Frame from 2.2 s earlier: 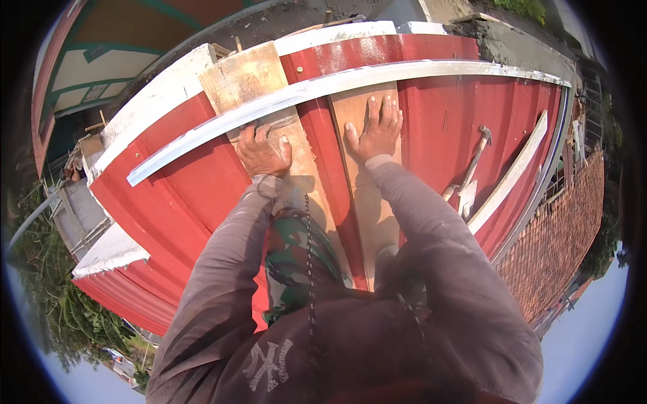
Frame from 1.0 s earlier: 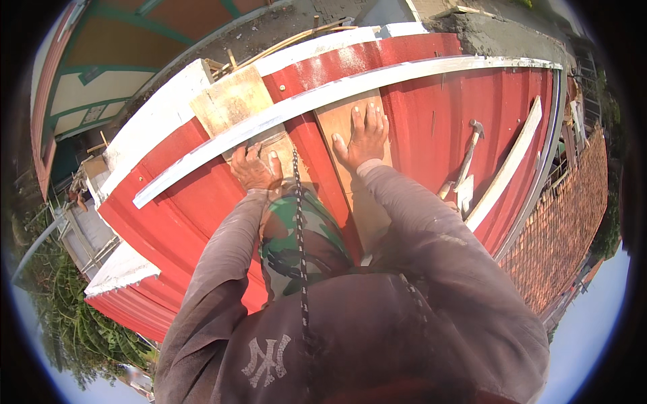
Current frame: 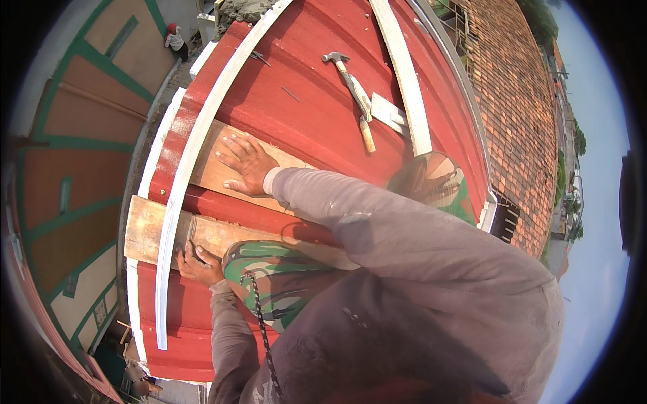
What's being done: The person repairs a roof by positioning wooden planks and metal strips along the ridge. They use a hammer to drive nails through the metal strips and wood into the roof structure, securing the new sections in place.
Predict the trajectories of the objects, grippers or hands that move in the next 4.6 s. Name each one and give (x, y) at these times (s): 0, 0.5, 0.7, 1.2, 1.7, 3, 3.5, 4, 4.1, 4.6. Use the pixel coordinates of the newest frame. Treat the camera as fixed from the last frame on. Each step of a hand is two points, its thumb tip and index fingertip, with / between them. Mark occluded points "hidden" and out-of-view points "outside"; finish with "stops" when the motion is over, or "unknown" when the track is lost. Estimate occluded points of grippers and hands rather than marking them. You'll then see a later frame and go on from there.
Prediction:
long whitish wooden board: (402, 66) (402, 66) (402, 66) (401, 73) (405, 55) hidden hidden hidden hidden (97, 108)
left hand: (196, 248)/(187, 243) (193, 249)/(181, 245) (192, 254)/(178, 249) (202, 268)/(181, 247) (188, 266)/(178, 247) unknown

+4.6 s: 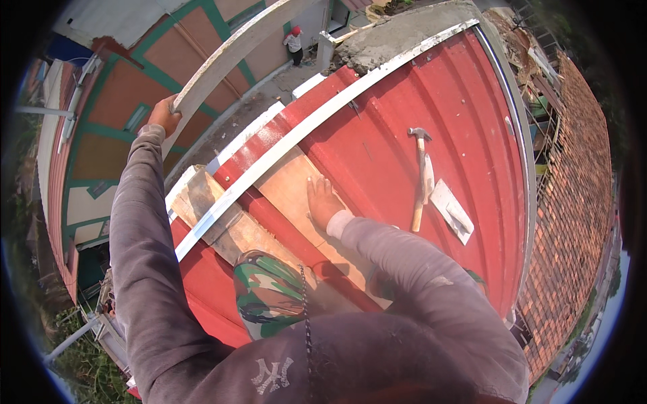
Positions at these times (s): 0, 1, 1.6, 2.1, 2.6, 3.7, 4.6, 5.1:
long whitish wooden board: (207, 79) (212, 126) (214, 133) (220, 139) (223, 131) (222, 140) stops
metal nail: (364, 150) (364, 150) (364, 150) (364, 150) (364, 150) (311, 85) (286, 71) (274, 65)
left hand: (180, 113)/(183, 95) (174, 168)/(177, 156) (174, 182)/(175, 168) (181, 184)/(183, 171) (177, 186)/(181, 173) stops
right hand: (312, 211)/(312, 178) (318, 210)/(315, 180) (320, 208)/(316, 180) (321, 210)/(315, 180) (349, 171)/(352, 170) (311, 87)/(304, 80) (280, 86)/(278, 82) (287, 85)/(277, 76)

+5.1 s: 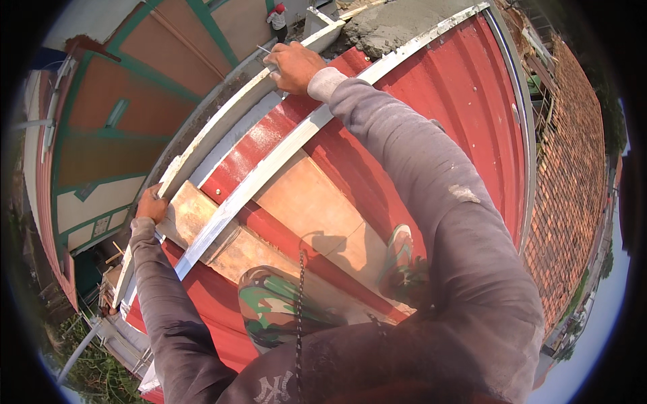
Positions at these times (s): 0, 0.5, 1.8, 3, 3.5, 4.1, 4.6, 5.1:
long whitish wooden board: (202, 144) (199, 149) (240, 100) (252, 94) (252, 94) (261, 85) stops
metal nail: (264, 49) hidden hidden hidden (263, 65) hidden hidden (269, 55)
left hand: (162, 201)/(162, 186) (169, 193)/(168, 192) (260, 77)/(264, 79) (273, 63)/(279, 68) (263, 64)/(264, 72) (273, 71)/(270, 69) (276, 72)/(275, 69) (277, 73)/(279, 69)
right hand: (280, 73)/(268, 62) (260, 94)/(255, 91) (280, 66)/(270, 62) (291, 74)/(280, 67) (282, 72)/(272, 62) (276, 72)/(278, 68) (276, 74)/(277, 68) (291, 65)/(289, 51)

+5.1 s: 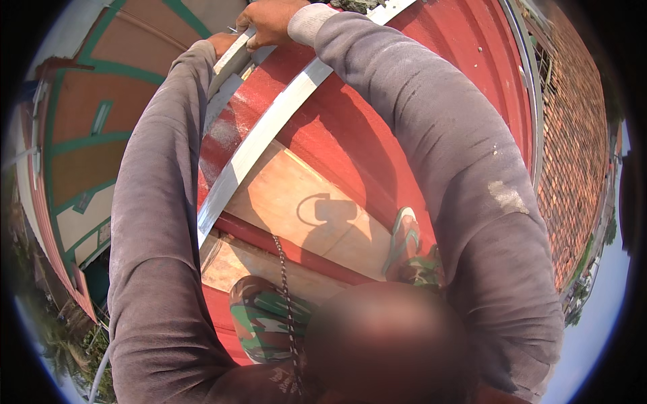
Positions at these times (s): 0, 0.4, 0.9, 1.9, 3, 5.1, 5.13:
long whitish wooden board: (224, 66) (220, 67) (235, 65) (233, 62) (236, 59) (223, 73) (219, 79)
claw hammer: hidden (445, 123) (449, 114) outside (219, 10) (221, 19) (221, 20)
right hand: (251, 37)/(248, 20) (475, 56)/(477, 56) (447, 133)/(454, 136) (282, 0)/outside outside (268, 29)/(253, 23) (268, 30)/(252, 23)

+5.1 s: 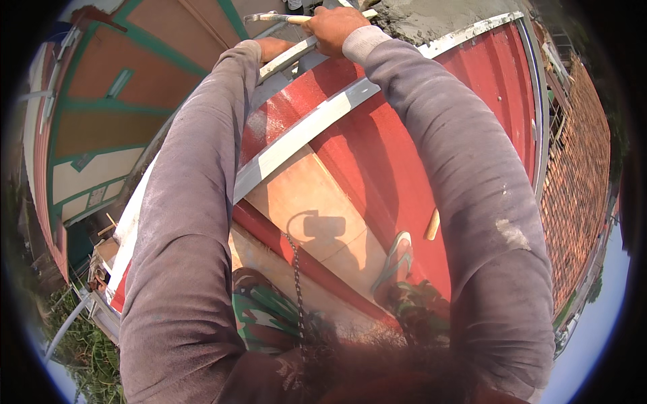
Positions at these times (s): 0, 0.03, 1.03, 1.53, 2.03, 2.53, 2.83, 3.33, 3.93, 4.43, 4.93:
long whitish wooden board: (269, 69) (264, 73) (197, 123) (197, 128) (198, 134) (205, 121) (205, 118) (205, 114) (212, 110) stops
claw hammer: (285, 18) (285, 19) (289, 12) (291, 10) (296, 14) (296, 1) (311, 1) (421, 37) (447, 70) (446, 73) (437, 73)
left hand: (297, 58)/(301, 56) (296, 57)/(301, 56) (191, 139)/(185, 136) (188, 151)/(176, 143) (197, 155)/(177, 143) (189, 153)/(182, 149) (186, 152)/(180, 147) (182, 149)/(173, 146) (189, 145)/(180, 144) stops
right hand: (323, 40)/(310, 30) (323, 41)/(310, 30) (324, 38)/(318, 28) (332, 42)/(325, 27) (336, 48)/(335, 33) (336, 36)/(317, 23) (343, 50)/(325, 35) (416, 99)/(419, 80) (432, 123)/(435, 110) (434, 127)/(436, 115) (426, 129)/(430, 117)

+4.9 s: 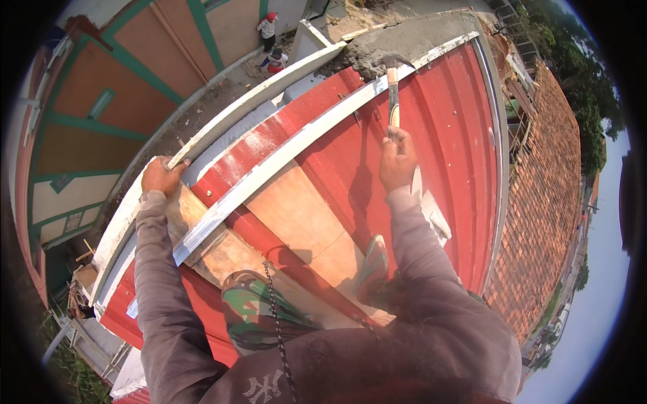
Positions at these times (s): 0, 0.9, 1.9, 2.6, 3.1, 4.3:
long whitish wooden board: (207, 134) (202, 141) (207, 140) (200, 144) stops
claw hammer: (393, 95) (365, 57) outside (308, 30) (292, 12) (294, 40)
right hand: (387, 140)/(389, 131) (382, 99)/(386, 78) (361, 9)/(352, 4) (328, 34)/(317, 24) (306, 14)/(307, 14) (309, 38)/(301, 28)

